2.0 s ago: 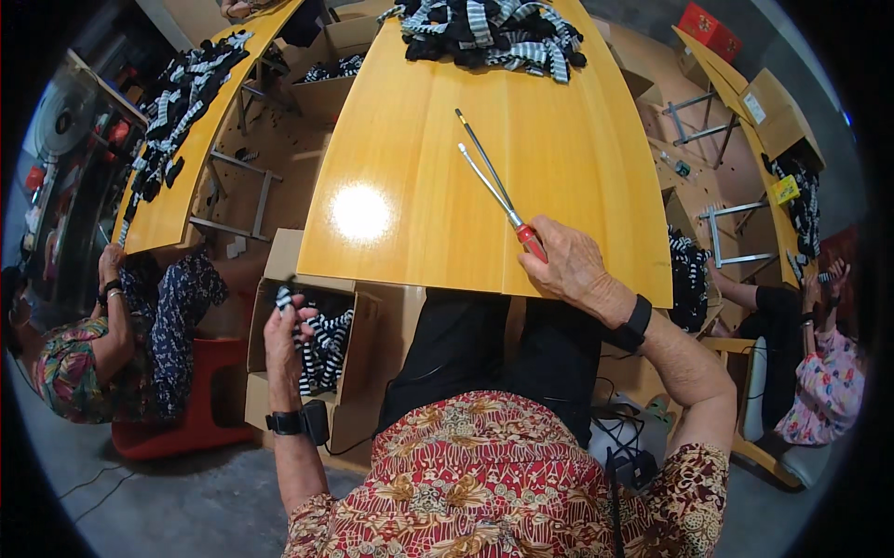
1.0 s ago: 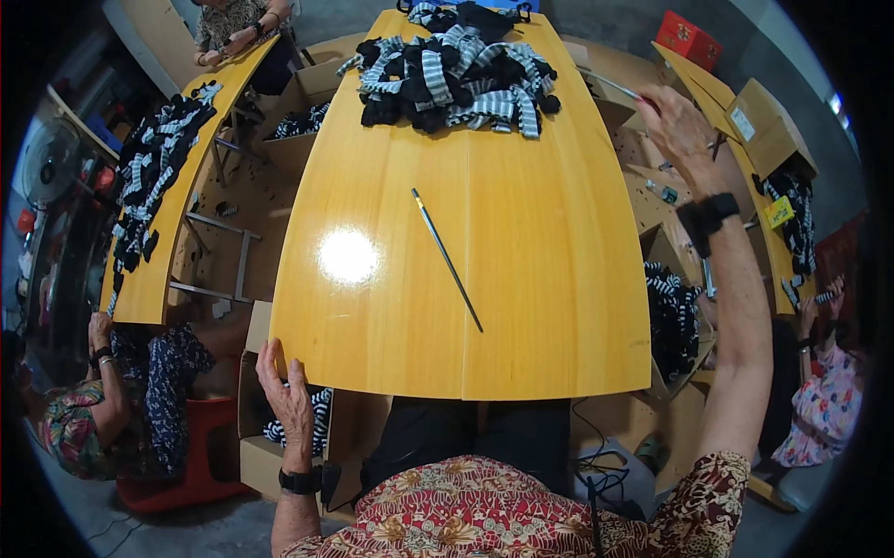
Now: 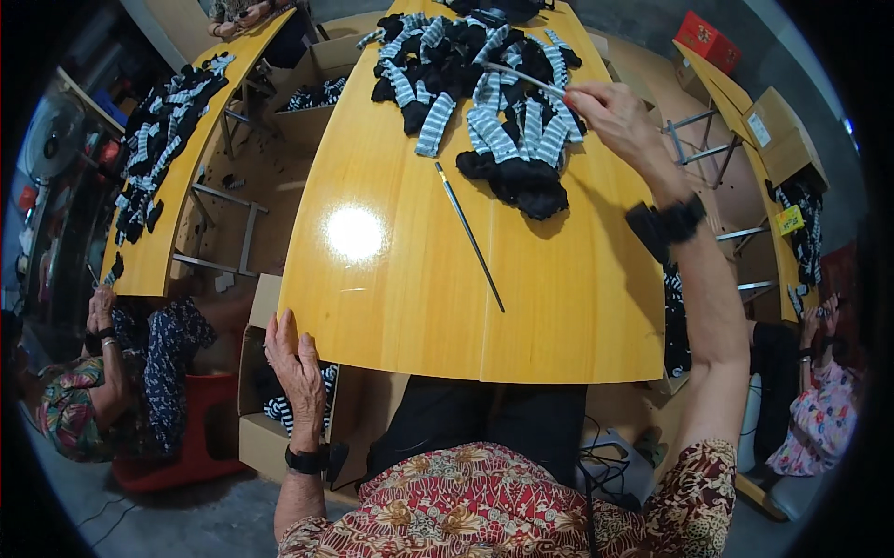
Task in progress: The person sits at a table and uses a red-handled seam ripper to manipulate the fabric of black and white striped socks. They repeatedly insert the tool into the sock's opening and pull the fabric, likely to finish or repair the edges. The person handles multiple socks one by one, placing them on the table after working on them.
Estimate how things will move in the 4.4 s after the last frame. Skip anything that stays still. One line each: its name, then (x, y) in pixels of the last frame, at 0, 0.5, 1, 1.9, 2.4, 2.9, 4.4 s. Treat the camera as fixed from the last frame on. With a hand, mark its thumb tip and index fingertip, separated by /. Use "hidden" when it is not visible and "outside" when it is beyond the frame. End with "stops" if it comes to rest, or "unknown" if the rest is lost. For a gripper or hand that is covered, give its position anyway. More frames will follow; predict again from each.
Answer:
red-handled screwdriver-like tool: (550, 89) (533, 113) (491, 229) (436, 278) stops
black and white striped sock: hidden hidden hidden (515, 115) (484, 370) (522, 402) (530, 416)
bunch of black and striped socks: (520, 153) (516, 162) (513, 186) (534, 203) stops
left hand: (304, 336)/(287, 313) (306, 339)/(289, 314) (308, 334)/(289, 311) (319, 346)/(302, 322) (423, 381)/(449, 353) (527, 392)/(533, 376) (532, 406)/(531, 404)
right hand: (575, 95)/(571, 93) (551, 117)/(552, 124) (514, 262)/(489, 229) (539, 142)/(539, 143) (517, 385)/(513, 371) (584, 409)/(574, 396) (546, 404)/(544, 398)

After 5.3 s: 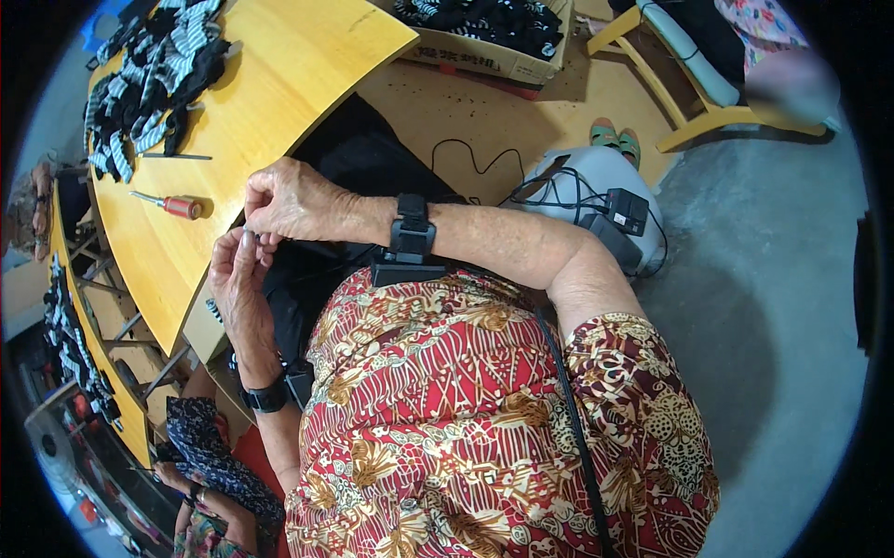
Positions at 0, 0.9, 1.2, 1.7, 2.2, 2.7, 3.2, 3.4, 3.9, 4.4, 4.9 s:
black and white striped sock: (251, 232) (253, 242) (254, 249) (273, 240) (260, 229) (270, 235) (267, 224) (264, 213) (267, 209) (268, 215) (278, 217)
left hand: (243, 236)/(249, 231) (238, 238)/(248, 238) (246, 241)/(255, 238) (259, 238)/(266, 234) (252, 241)/(257, 239) (255, 232)/(262, 233) (260, 223)/(266, 218) (252, 219)/(260, 215) (256, 212)/(256, 208) (258, 221)/(265, 214) (276, 213)/(277, 211)
right hand: (254, 221)/(259, 222) (253, 228)/(254, 226) (247, 233)/(256, 229) (264, 230)/(277, 235) (263, 206)/(270, 211) (261, 223)/(268, 223) (269, 220)/(284, 217) (273, 205)/(285, 204) (269, 194)/(270, 199) (268, 209)/(273, 211) (270, 215)/(281, 217)

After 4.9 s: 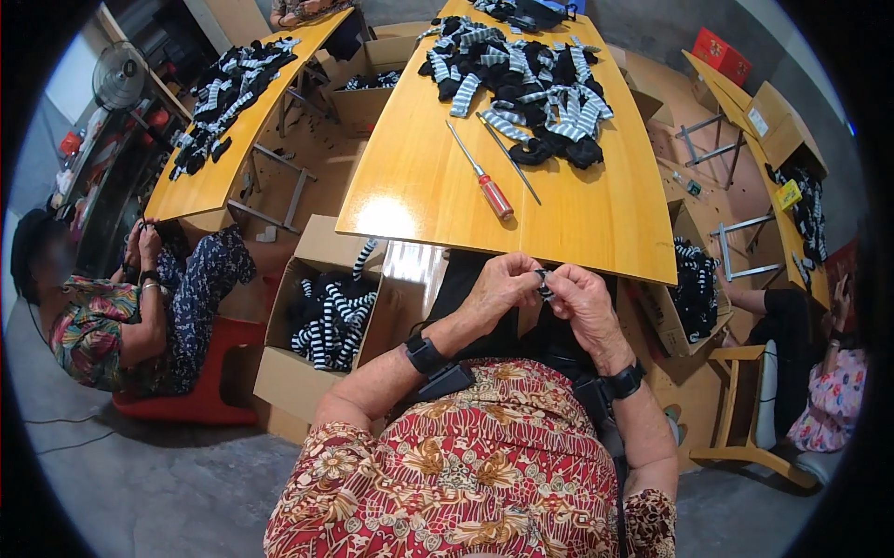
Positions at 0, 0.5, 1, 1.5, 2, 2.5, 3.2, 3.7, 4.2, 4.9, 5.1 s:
black and white striped sock: (545, 283) (546, 270) (536, 280) (532, 270) (532, 262) (541, 261) (541, 263) (545, 256) (545, 262) stops
left hand: (542, 279)/(540, 277) (545, 273)/(543, 273) (528, 273)/(529, 265) (524, 257)/(528, 264) (527, 252)/(526, 256) (534, 253)/(535, 252) (536, 261)/(534, 261) (539, 255)/(539, 254) stops
right hand: (552, 280)/(551, 287) (557, 273)/(562, 270) (547, 279)/(543, 280) (545, 264)/(545, 270) (551, 257)/(550, 261) (559, 252)/(556, 256) (560, 255)/(563, 257) (559, 252)/(565, 256) (561, 260)/(559, 260) stops

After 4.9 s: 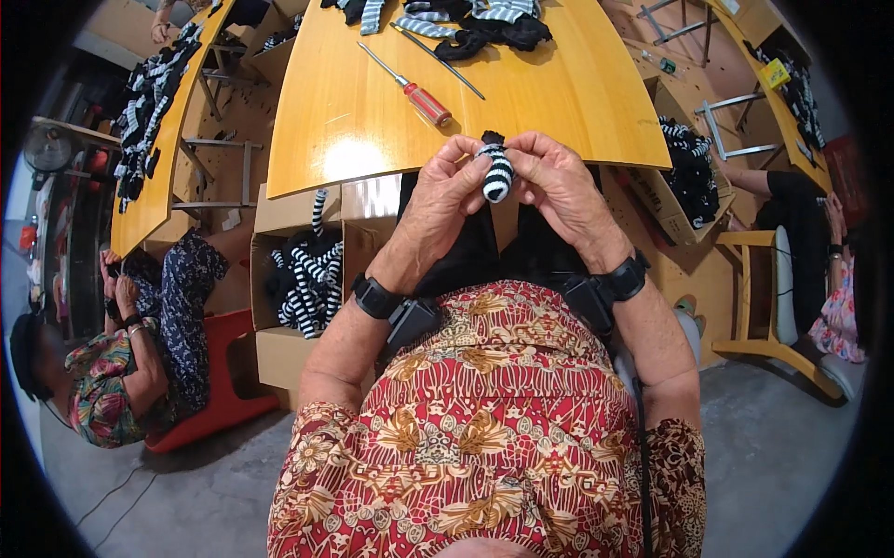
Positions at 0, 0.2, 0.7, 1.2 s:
right hand: (510, 154)/(509, 152) (513, 159)/(512, 159) (507, 145)/(510, 151) (504, 173)/(495, 171)

